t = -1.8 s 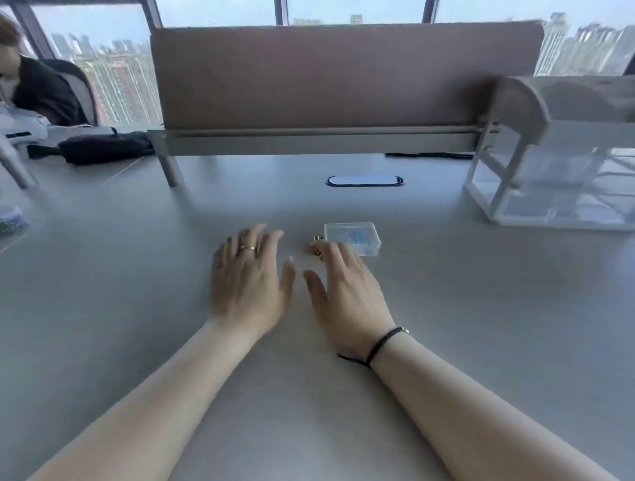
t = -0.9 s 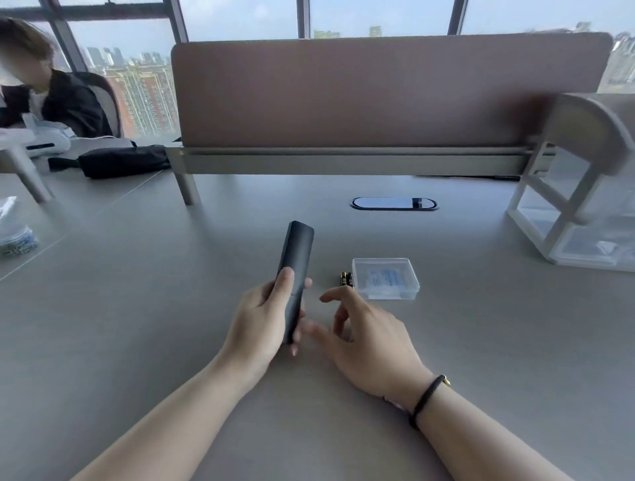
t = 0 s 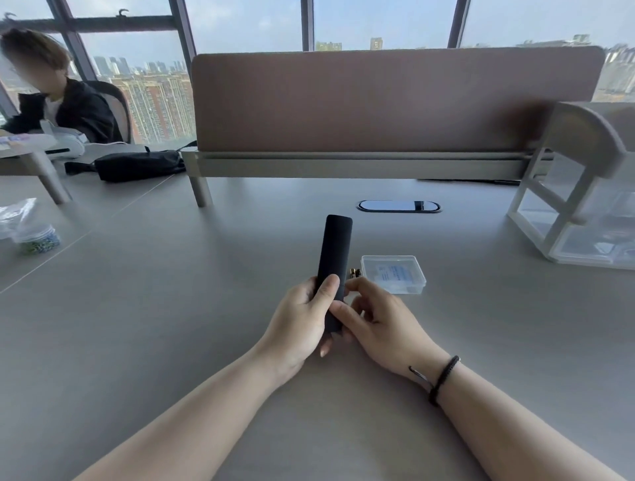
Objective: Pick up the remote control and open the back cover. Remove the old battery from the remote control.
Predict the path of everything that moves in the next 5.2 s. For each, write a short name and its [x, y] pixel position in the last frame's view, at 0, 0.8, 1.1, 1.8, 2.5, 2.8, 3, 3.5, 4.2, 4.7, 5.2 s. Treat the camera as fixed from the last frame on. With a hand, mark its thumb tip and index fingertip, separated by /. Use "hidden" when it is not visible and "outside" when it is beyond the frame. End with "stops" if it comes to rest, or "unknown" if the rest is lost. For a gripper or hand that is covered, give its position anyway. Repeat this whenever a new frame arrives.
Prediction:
black remote control: [333, 272] [329, 276] [329, 268] [335, 266] [307, 268] [311, 274] [305, 269] [259, 264] [322, 276] stops
purple and silver battery: hidden hidden hidden hidden hidden hidden hidden [278, 289] [328, 308] [334, 302] [329, 315]
purple and silver battery: hidden hidden hidden hidden hidden hidden hidden [287, 284] [338, 306] [343, 298] [338, 303]
left hand: [336, 278]/[347, 298] [337, 290]/[348, 298] [339, 283]/[353, 286] [343, 291]/[356, 273] [332, 282]/[340, 280] [338, 284]/[347, 275] [316, 264]/[334, 274] [246, 245]/[285, 258] [312, 261]/[354, 277] [336, 271]/[362, 287] [327, 269]/[350, 294]
right hand: [333, 300]/[337, 296] [333, 313]/[334, 294] [330, 317]/[335, 287] [332, 315]/[340, 289] [331, 312]/[347, 298] [336, 305]/[344, 321] [332, 310]/[340, 302] [332, 317]/[336, 305] [323, 317]/[347, 327] [340, 302]/[335, 311] [336, 310]/[338, 303]

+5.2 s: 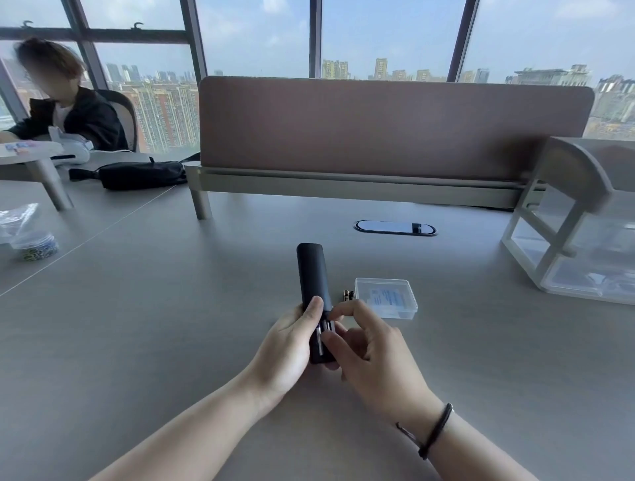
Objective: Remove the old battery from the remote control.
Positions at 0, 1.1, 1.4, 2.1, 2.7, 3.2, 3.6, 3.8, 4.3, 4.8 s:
black remote control: [316, 300] [321, 305] [325, 308] [310, 300] [323, 311] [317, 315] [321, 314] [321, 316] [325, 317] [320, 314]
purple and silver battery: [319, 339] hidden hidden [312, 339] [309, 348] [312, 345] [314, 347] [315, 349] [320, 359] [321, 342]
purple and silver battery: [328, 327] hidden hidden [319, 328] [317, 342] [317, 341] [319, 350] [320, 347] hidden hidden
left hand: [319, 292]/[341, 319] [328, 307]/[339, 337] [333, 310]/[340, 343] [314, 295]/[334, 319] [316, 295]/[351, 319] [309, 295]/[339, 322] [313, 298]/[344, 325] [314, 297]/[346, 323] [321, 299]/[355, 334] [317, 295]/[352, 324]
right hand: [326, 334]/[328, 328] [328, 341]/[328, 336] [333, 339]/[331, 340] [319, 358]/[319, 348] [321, 354]/[320, 348] [313, 359]/[315, 354] [320, 364]/[313, 351] [314, 361]/[311, 335] [318, 345]/[325, 347] [313, 351]/[327, 334]

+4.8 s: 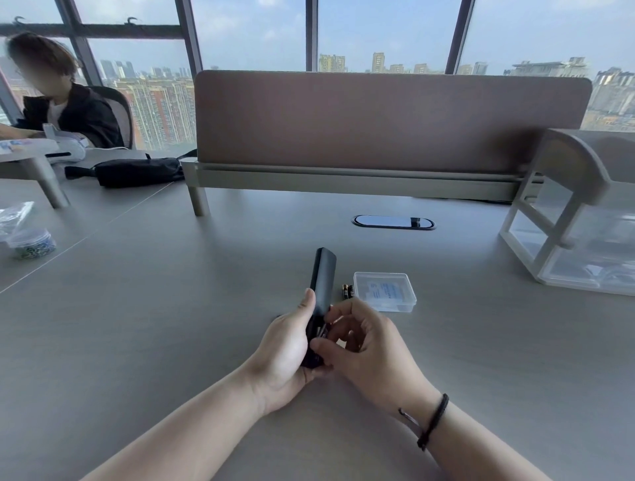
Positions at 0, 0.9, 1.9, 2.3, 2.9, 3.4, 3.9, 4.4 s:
black remote control: [319, 307] [294, 284] [303, 299] stops
purple and silver battery: [320, 333] [338, 351] [313, 372] stops
left hand: [316, 288]/[351, 317] [295, 274]/[308, 296] [297, 276]/[328, 305] [303, 280]/[331, 310] [300, 277]/[327, 308] [295, 273]/[327, 302] [302, 274]/[333, 306] [302, 275]/[330, 307]
right hand: [313, 345]/[326, 327] [338, 340]/[342, 336] [315, 344]/[315, 344] [315, 347]/[315, 355] [321, 348]/[323, 358] [325, 345]/[315, 347] [324, 342]/[322, 343] [319, 348]/[319, 350]

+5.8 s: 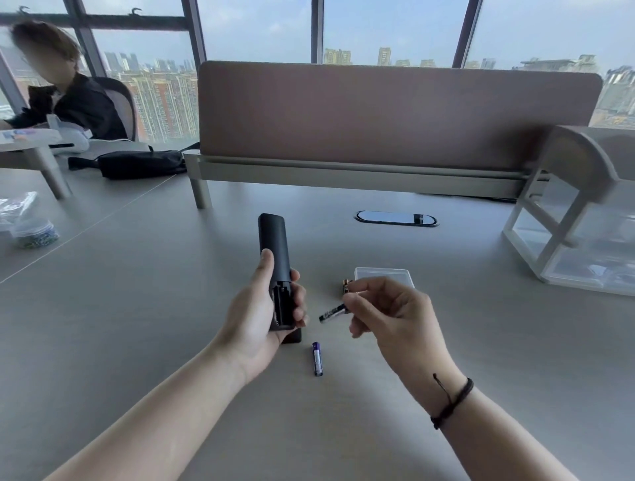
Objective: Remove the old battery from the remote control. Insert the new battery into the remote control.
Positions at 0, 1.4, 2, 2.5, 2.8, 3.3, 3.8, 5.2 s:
black remote control: [277, 272] [279, 278] [277, 276] [280, 277] [281, 279] [292, 283] [297, 285] [329, 297]
purple and silver battery: [333, 312] [327, 357] [316, 366] stops
black and gold battery: [345, 286] [345, 286] [345, 286] [343, 282] [340, 297] [354, 326] [356, 328] [333, 314]
black and gold battery: [350, 283] [350, 283] [350, 283] [348, 282] [344, 294] [355, 323] hidden hidden
small clear plastic box: [385, 281] [385, 281] [385, 281] [397, 281] stops
left hand: [273, 249]/[298, 276] [273, 256]/[299, 284] [271, 255]/[301, 284] [273, 256]/[301, 283] [274, 256]/[302, 285] [278, 258]/[318, 287] [282, 259]/[322, 290] [323, 283]/[354, 308]
right hand: [347, 298]/[349, 297] [324, 378]/[308, 351] [337, 318]/[334, 298] [334, 294]/[337, 295] [352, 309]/[340, 312] [363, 334]/[364, 330] [357, 329]/[354, 328] [343, 302]/[350, 306]

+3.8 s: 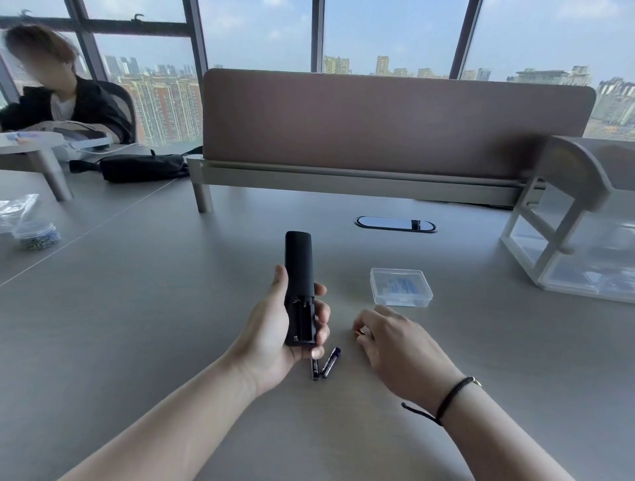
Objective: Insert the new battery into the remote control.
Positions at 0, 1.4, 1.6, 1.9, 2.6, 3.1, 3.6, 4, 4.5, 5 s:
black remote control: [301, 289] [332, 301] [328, 294] [324, 294] [323, 287] [327, 292] [328, 294] stops
black and gold battery: [359, 332] [339, 317] [336, 324] [335, 329] [328, 321] [331, 318] [331, 326] [329, 328] [331, 330] [329, 334]
left hand: [286, 263]/[325, 294] [326, 287]/[356, 312] [324, 286]/[360, 307] [323, 286]/[356, 303] [329, 295]/[361, 309] [347, 327]/[365, 320] [339, 298]/[364, 317] [338, 300]/[361, 314] [341, 308]/[364, 315] [337, 314]/[359, 317]
right hand: [359, 333]/[356, 332] [346, 306]/[353, 310] [340, 313]/[348, 314] [337, 318]/[342, 315] [346, 323]/[321, 297] [346, 328]/[329, 304] [354, 323]/[328, 309] [342, 325]/[323, 303] [341, 326]/[336, 321] [336, 332]/[339, 325]

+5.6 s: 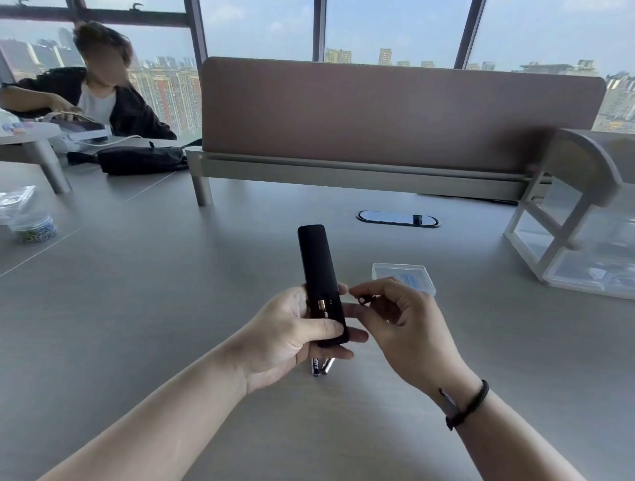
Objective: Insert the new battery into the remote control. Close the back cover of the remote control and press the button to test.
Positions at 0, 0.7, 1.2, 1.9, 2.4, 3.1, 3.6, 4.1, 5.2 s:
black remote control: [321, 285] [318, 282] [318, 278] [316, 279] [315, 277] [315, 277] [324, 279] [303, 258] [256, 237]
black battery cover: hidden hidden hidden hidden hidden hidden hidden [299, 337] [300, 301]
black and gold battery: [323, 313] [325, 309] [322, 306] [321, 306] [319, 302] [321, 305] [326, 318] [309, 290] [274, 264]
black and gold battery: [365, 300] [368, 302] [367, 303] [359, 323] [342, 312] [336, 318] [336, 318] [321, 295] [288, 264]
left hand: [344, 328]/[352, 297] [349, 332]/[347, 293] [340, 324]/[348, 297] [341, 319]/[344, 296] [331, 305]/[343, 295] [332, 299]/[346, 297] [337, 301]/[355, 311] [323, 283]/[334, 278] [284, 256]/[293, 245]
right hand: [357, 307]/[349, 298] [372, 284]/[374, 286] [368, 285]/[369, 287] [350, 301]/[351, 308] [341, 325]/[337, 302] [331, 336]/[341, 327] [332, 336]/[358, 324] [345, 304]/[362, 310] [290, 307]/[325, 317]

